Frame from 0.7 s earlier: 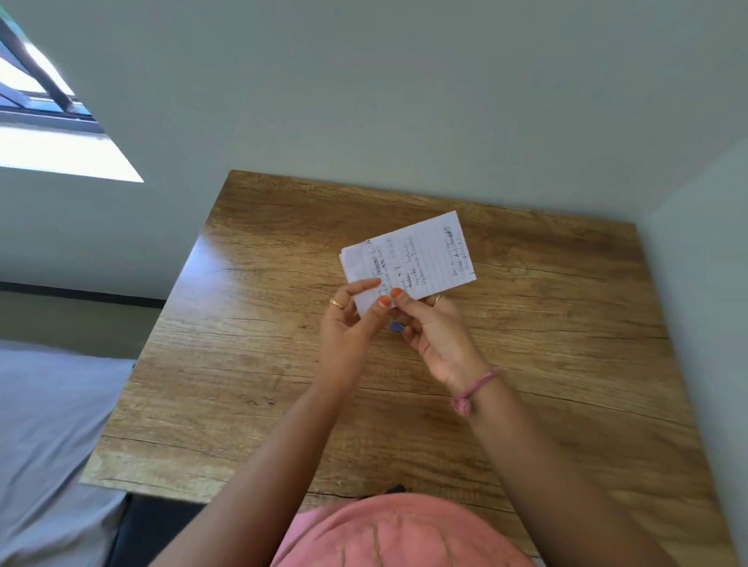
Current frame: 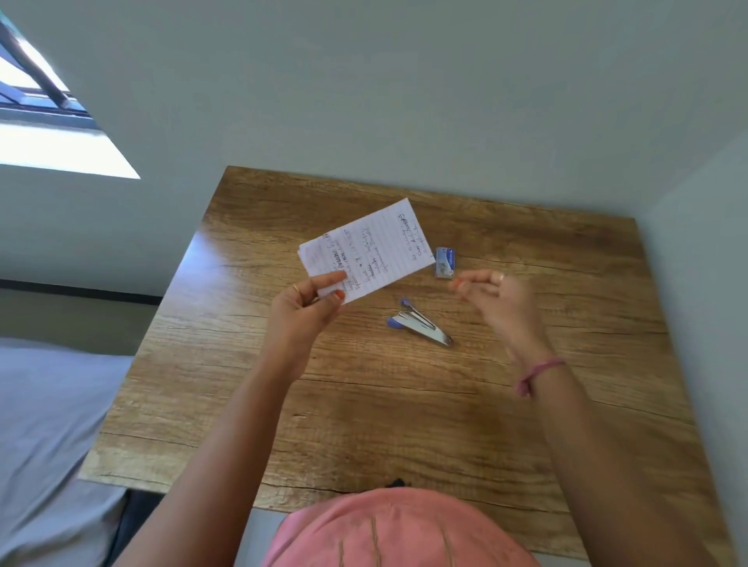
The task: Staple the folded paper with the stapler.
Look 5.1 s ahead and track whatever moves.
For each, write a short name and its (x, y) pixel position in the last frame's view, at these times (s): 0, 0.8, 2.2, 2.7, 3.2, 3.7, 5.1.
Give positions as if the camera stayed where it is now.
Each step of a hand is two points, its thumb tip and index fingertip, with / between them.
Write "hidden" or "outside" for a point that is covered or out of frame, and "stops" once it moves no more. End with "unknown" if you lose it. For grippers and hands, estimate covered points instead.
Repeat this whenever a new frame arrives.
folded lined paper with handwriting: (367, 251) (378, 252) (388, 262) (376, 257) (372, 260) (376, 260) (396, 248)
small silver and blue stapler: (421, 324) (426, 306) (429, 308) (420, 305) (414, 305) (418, 307) (413, 301)
left hand: (343, 294)/(346, 275) (359, 295)/(356, 266) (361, 295)/(367, 265) (427, 303)/(414, 278) (424, 283)/(404, 262) (398, 282)/(381, 257) (386, 282)/(391, 264)
right hand: (458, 281)/(460, 275) (427, 291)/(410, 288) (430, 283)/(416, 281) (418, 277)/(404, 273) (408, 282)/(399, 279) (414, 279)/(402, 276) (407, 275)/(398, 275)

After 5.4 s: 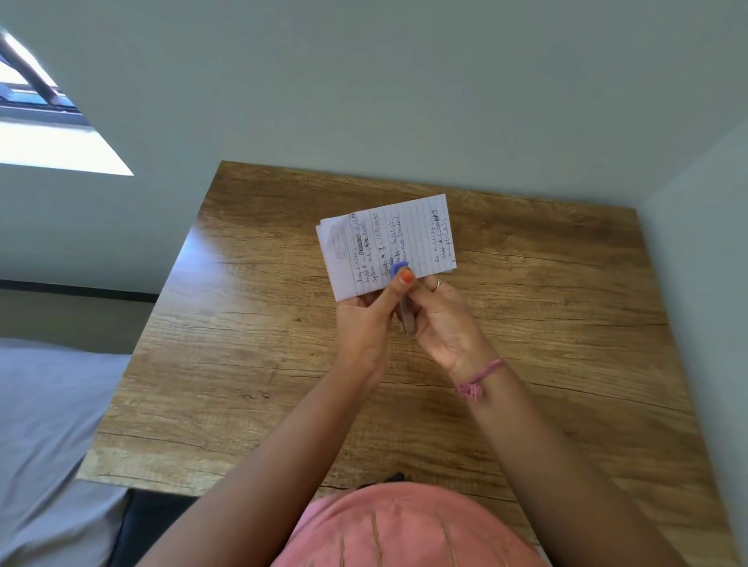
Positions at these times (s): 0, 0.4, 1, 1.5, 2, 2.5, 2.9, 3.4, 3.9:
folded lined paper with handwriting: (387, 246) (391, 242) (381, 244) (363, 243) (357, 282) (359, 267) (369, 271) stops
small silver and blue stapler: (404, 298) (404, 295) (402, 310) (427, 309) (434, 305) (435, 296) (447, 290) (497, 261) (491, 259)
left hand: (411, 273)/(382, 242) (406, 269)/(390, 242) (369, 275)/(370, 262) (351, 270)/(351, 262) (330, 274)/(335, 276) (340, 246)/(332, 239) (353, 250)/(336, 245) (348, 248)/(342, 238) (373, 268)/(354, 244)
right hand: (398, 273)/(389, 272) (398, 267)/(391, 265) (393, 289)/(390, 274) (404, 314)/(421, 285) (409, 306)/(427, 283) (413, 294)/(436, 275) (428, 286)/(451, 273) (476, 254)/(498, 255) (472, 252)/(496, 252)

